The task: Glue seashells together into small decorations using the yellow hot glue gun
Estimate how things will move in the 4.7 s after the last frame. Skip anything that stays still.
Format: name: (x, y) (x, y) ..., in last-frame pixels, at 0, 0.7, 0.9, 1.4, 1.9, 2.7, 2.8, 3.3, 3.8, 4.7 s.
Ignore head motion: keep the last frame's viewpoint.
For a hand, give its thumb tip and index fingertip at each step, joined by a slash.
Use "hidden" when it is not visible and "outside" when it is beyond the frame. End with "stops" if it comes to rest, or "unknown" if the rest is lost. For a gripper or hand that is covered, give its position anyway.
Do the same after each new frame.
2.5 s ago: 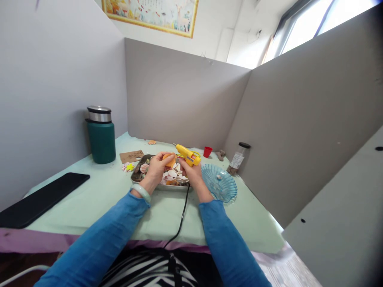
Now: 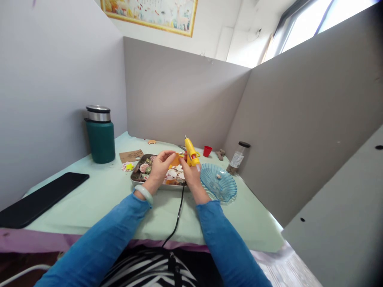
yellow hot glue gun: (191, 151) (189, 153) (188, 153) (193, 151) (196, 151) (193, 152) (193, 152) (192, 152) (191, 152) (184, 156)
orange seashell decoration: (175, 159) (174, 161) (174, 161) (175, 159) (173, 159) (172, 158) (172, 158) (172, 158) (171, 158) (162, 156)
left hand: (177, 155)/(175, 153) (175, 156)/(174, 155) (175, 156)/(174, 156) (180, 158)/(180, 155) (177, 158)/(178, 157) (180, 157)/(178, 158) (180, 157)/(178, 157) (179, 156)/(177, 158) (180, 157)/(177, 159) (166, 153)/(163, 154)
right hand: (181, 158)/(184, 156) (181, 159)/(182, 157) (180, 159)/(182, 157) (181, 157)/(184, 156) (183, 156)/(187, 154) (181, 157)/(184, 156) (181, 157)/(183, 156) (181, 158)/(182, 156) (180, 158)/(182, 157) (175, 161)/(176, 165)

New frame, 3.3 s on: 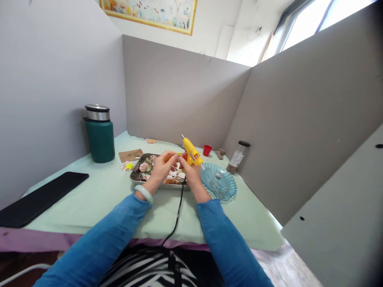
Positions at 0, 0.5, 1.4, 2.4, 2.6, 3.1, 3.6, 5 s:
yellow hot glue gun: (191, 151) (191, 151) (184, 156) stops
orange seashell decoration: (172, 157) (171, 157) (162, 156) (162, 155) (162, 155) (162, 155) (161, 154) (160, 152)
left hand: (179, 155)/(177, 157) (179, 156)/(177, 158) (166, 152)/(162, 154) (164, 153)/(165, 153) (165, 153)/(167, 153) (163, 153)/(166, 153) (163, 152)/(165, 151) (162, 153)/(163, 148)
right hand: (180, 157)/(182, 156) (180, 157)/(181, 156) (175, 160)/(176, 164) stops

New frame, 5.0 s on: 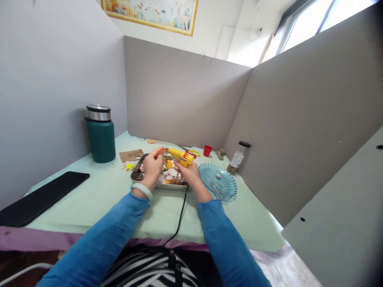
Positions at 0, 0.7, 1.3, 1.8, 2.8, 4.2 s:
orange seashell decoration: (160, 152) (161, 152) (162, 153) (166, 155) (170, 160) (170, 160)
left hand: (162, 153)/(163, 148) (163, 152)/(164, 150) (165, 152)/(165, 154) (169, 155)/(167, 155) (178, 157)/(175, 155) (179, 158)/(175, 157)

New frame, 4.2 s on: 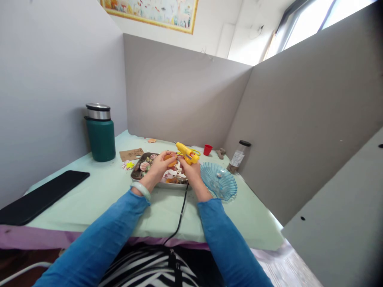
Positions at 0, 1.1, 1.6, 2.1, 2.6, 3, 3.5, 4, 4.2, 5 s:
orange seashell decoration: (170, 159) (169, 160) (169, 160) (170, 160) (170, 161) (170, 161) (171, 159) (170, 159) (170, 159) (162, 156)
left hand: (179, 157)/(175, 156) (178, 155)/(173, 157) (179, 157)/(174, 158) (178, 157)/(175, 157) (179, 156)/(174, 158) (178, 157)/(174, 158) (180, 158)/(176, 158) (179, 157)/(175, 158) (179, 158)/(176, 158) (166, 153)/(165, 155)

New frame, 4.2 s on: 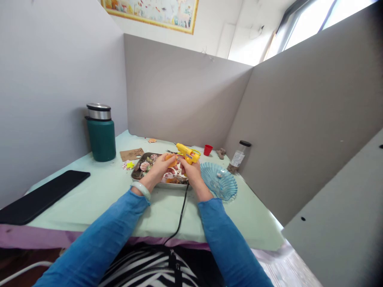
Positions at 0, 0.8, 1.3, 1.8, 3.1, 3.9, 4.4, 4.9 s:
yellow hot glue gun: (189, 153) (182, 156) stops
orange seashell decoration: (170, 159) (162, 156) (162, 155) (161, 153) (158, 151) (158, 152) (161, 153) (163, 153)
left hand: (180, 158)/(176, 158) (166, 153)/(166, 155) (165, 153)/(165, 154) (165, 153)/(167, 154) (159, 150)/(161, 152) (161, 151)/(162, 151) (164, 152)/(164, 153) (166, 153)/(167, 154)

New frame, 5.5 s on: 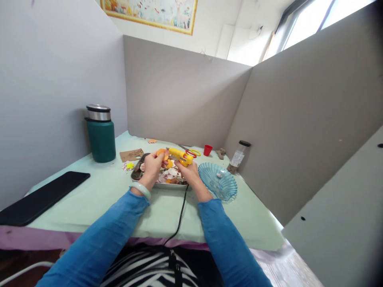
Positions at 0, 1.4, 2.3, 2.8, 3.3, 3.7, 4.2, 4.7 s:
yellow hot glue gun: (183, 156) (181, 157) (187, 154) stops
orange seashell decoration: (162, 154) (162, 155) (169, 157) stops
left hand: (166, 154)/(166, 155) (171, 151)/(166, 153) (178, 157)/(173, 155) stops

